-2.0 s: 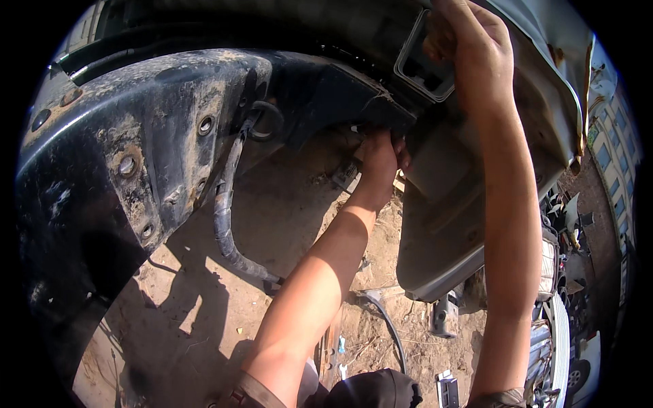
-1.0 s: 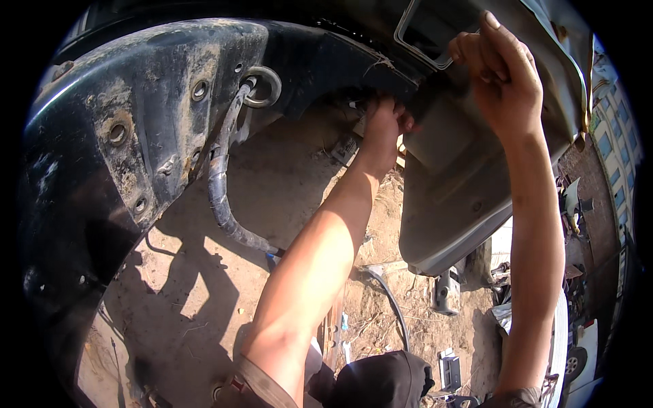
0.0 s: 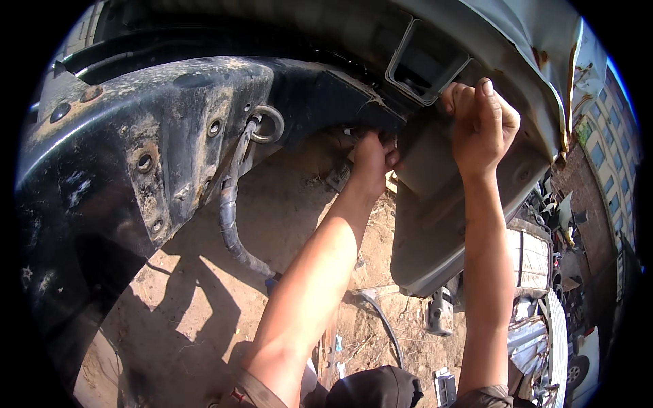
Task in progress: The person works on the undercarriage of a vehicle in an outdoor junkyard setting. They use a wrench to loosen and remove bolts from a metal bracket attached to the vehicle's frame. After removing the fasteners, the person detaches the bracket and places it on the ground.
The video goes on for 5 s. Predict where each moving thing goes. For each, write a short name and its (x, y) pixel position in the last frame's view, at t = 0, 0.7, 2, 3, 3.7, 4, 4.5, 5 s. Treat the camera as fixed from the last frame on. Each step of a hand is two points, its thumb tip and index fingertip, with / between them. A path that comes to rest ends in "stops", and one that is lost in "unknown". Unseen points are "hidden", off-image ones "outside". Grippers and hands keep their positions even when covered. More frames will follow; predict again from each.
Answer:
left hand: (380, 122)/(388, 135) (376, 124)/(384, 141) (374, 129)/(380, 143) (389, 140)/(392, 141) (401, 146)/(399, 136) (380, 132)/(383, 144) unknown
right hand: (486, 80)/(479, 124) (504, 80)/(490, 120) (356, 3)/(370, 49) outside/(339, 20) (423, 33)/(444, 83) (441, 74)/(454, 114) unknown

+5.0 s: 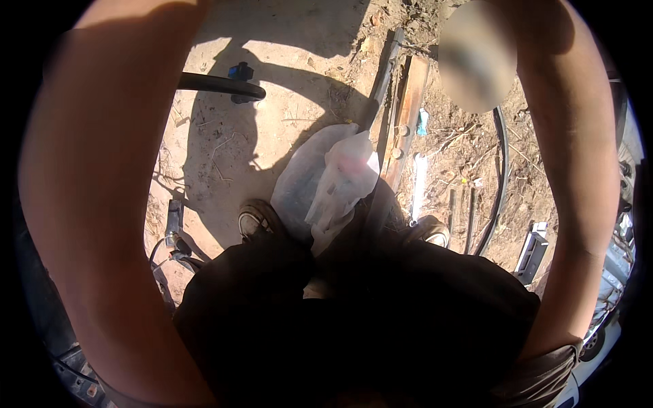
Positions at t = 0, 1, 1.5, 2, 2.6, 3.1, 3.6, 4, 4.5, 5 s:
silver open-end wrench: (418, 190) (418, 190) (418, 194) (406, 193) (251, 266) (249, 307) (266, 331) (311, 361) (296, 323) (263, 332)
left hand: outside (318, 175)/(319, 163) (322, 170)/(319, 161) (316, 202)/(306, 185) (249, 280)/(247, 278) (251, 318)/(252, 314) (275, 336)/(279, 336) (320, 359)/(326, 358) (306, 325)/(295, 319) (282, 328)/(279, 331)
right hand: outside (431, 182)/(427, 178) (437, 182)/(433, 178) (424, 168)/(416, 173) (267, 250)/(276, 242) (213, 210)/(219, 199) (242, 208)/(241, 205) (241, 236)/(237, 231) (255, 261)/(247, 261) (255, 265)/(254, 261)

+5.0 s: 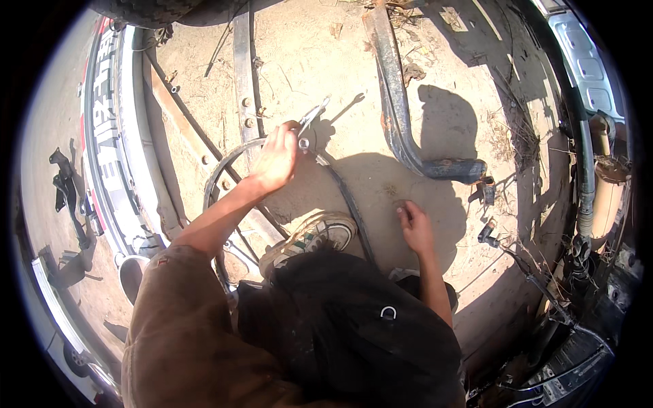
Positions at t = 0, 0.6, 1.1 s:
silver open-end wrench: (309, 117) (315, 93) (440, 229)
chrome deep socket: (304, 145) (384, 213) (442, 268)
left hand: (296, 150)/(290, 136) (304, 111)/(295, 96) (422, 244)/(430, 235)
right hand: (401, 213)/(401, 208) (389, 208)/(390, 206) (457, 256)/(441, 248)

